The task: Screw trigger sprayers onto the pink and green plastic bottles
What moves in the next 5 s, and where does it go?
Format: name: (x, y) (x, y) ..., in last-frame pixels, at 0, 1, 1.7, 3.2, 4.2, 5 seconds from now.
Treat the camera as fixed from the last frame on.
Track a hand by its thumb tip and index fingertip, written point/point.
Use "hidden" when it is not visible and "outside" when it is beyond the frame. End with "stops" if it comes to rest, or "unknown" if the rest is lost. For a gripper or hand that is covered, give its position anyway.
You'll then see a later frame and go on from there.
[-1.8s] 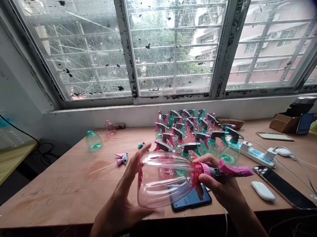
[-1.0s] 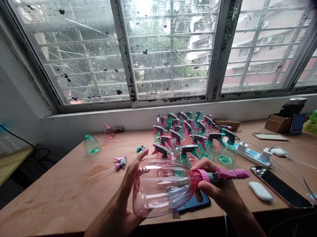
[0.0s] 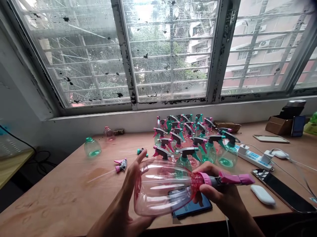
clear pink plastic bottle: (163, 188) (161, 194) (166, 190) (162, 174) (164, 171) (165, 177)
pink and grey trigger sprayer: (225, 180) (226, 182) (226, 177) (214, 170) (212, 166) (216, 169)
left hand: (154, 207)/(135, 164) (162, 227)/(136, 158) (156, 212)/(138, 161) (165, 196)/(144, 149) (163, 186)/(142, 150) (160, 188)/(142, 150)
right hand: (197, 188)/(194, 180) (199, 188)/(193, 179) (195, 185)/(194, 178) (188, 172)/(189, 170) (188, 168)/(189, 166) (191, 173)/(191, 168)

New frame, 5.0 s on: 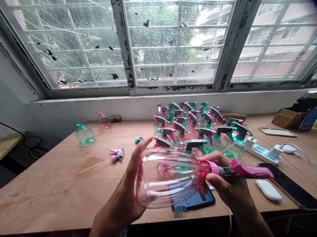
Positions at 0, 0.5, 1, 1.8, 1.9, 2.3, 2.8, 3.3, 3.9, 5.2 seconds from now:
left hand: (161, 189)/(139, 144) (159, 194)/(136, 150) (161, 193)/(139, 148) (159, 192)/(135, 150) (163, 202)/(135, 146) (161, 201)/(136, 147) (162, 203)/(137, 144) (163, 210)/(140, 146) (157, 202)/(139, 149) (156, 210)/(141, 148)

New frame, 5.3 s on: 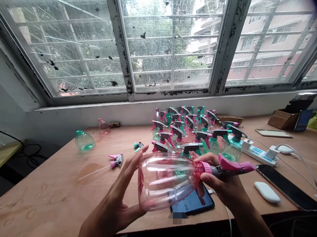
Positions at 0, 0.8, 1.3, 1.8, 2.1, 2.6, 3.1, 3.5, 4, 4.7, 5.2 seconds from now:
left hand: (150, 200)/(141, 156) (156, 202)/(138, 156) (150, 195)/(139, 157) (153, 193)/(135, 155) (155, 195)/(140, 154) (154, 198)/(142, 165) (155, 201)/(135, 155) (153, 197)/(135, 159) (156, 197)/(137, 157) (151, 192)/(138, 157) (153, 196)/(144, 162)
right hand: (197, 172)/(196, 167) (196, 175)/(193, 169) (197, 175)/(195, 170) (197, 172)/(193, 169) (197, 171)/(193, 167) (204, 169)/(198, 168) (200, 172)/(194, 171) (199, 169)/(195, 167) (199, 170)/(195, 169) (195, 171)/(192, 168) (199, 170)/(194, 166)

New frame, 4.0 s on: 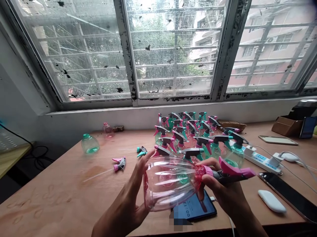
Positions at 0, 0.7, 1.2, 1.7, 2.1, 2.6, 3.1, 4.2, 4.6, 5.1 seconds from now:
pink and grey trigger sprayer: (228, 173) (226, 173) (228, 171) (228, 174) (228, 174) (230, 174) (230, 176) (232, 184) (233, 183) (225, 181)
left hand: (158, 198)/(142, 158) (154, 193)/(143, 159) (155, 196)/(148, 163) (156, 197)/(144, 160) (151, 191)/(144, 162) (153, 191)/(141, 160) (158, 204)/(140, 158) (160, 232)/(142, 156) (159, 217)/(142, 156) (162, 220)/(143, 154)
right hand: (200, 172)/(197, 172) (196, 173)/(193, 171) (199, 173)/(195, 170) (199, 174)/(195, 171) (200, 175)/(196, 172) (201, 175)/(197, 173) (201, 177)/(199, 172) (198, 184)/(199, 177) (199, 181)/(200, 175) (194, 184)/(195, 178)

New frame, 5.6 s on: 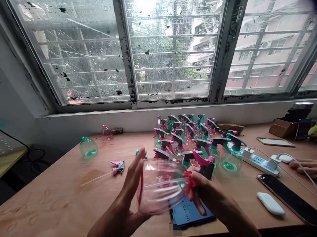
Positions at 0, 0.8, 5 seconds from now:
clear pink plastic bottle: (162, 186) (157, 189) (219, 188)
pink and grey trigger sprayer: (205, 167) (224, 202) (214, 159)
pink and grey trigger sprayer: (118, 168) (118, 168) (219, 215)
left hand: (153, 203)/(141, 163) (154, 224)/(138, 158) unknown
right hand: (189, 172)/(188, 186) (185, 199)/(188, 186) (221, 228)/(201, 218)

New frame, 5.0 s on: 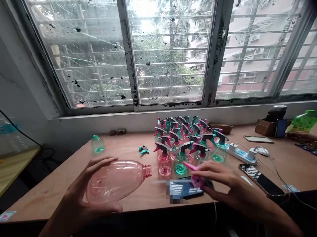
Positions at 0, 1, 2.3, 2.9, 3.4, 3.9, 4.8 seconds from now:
clear pink plastic bottle: hidden (130, 176) (153, 171) (158, 169) (162, 161) (162, 156) (158, 160)
pink and grey trigger sprayer: (198, 178) (209, 167) (191, 167) (196, 171) (196, 162) (199, 165) (195, 165)
right hand: (199, 186)/(186, 179) (209, 175)/(199, 166) (193, 173)/(185, 163) (186, 177)/(185, 166) (181, 164)/(183, 158) (182, 171)/(186, 161) (178, 169)/(182, 160)

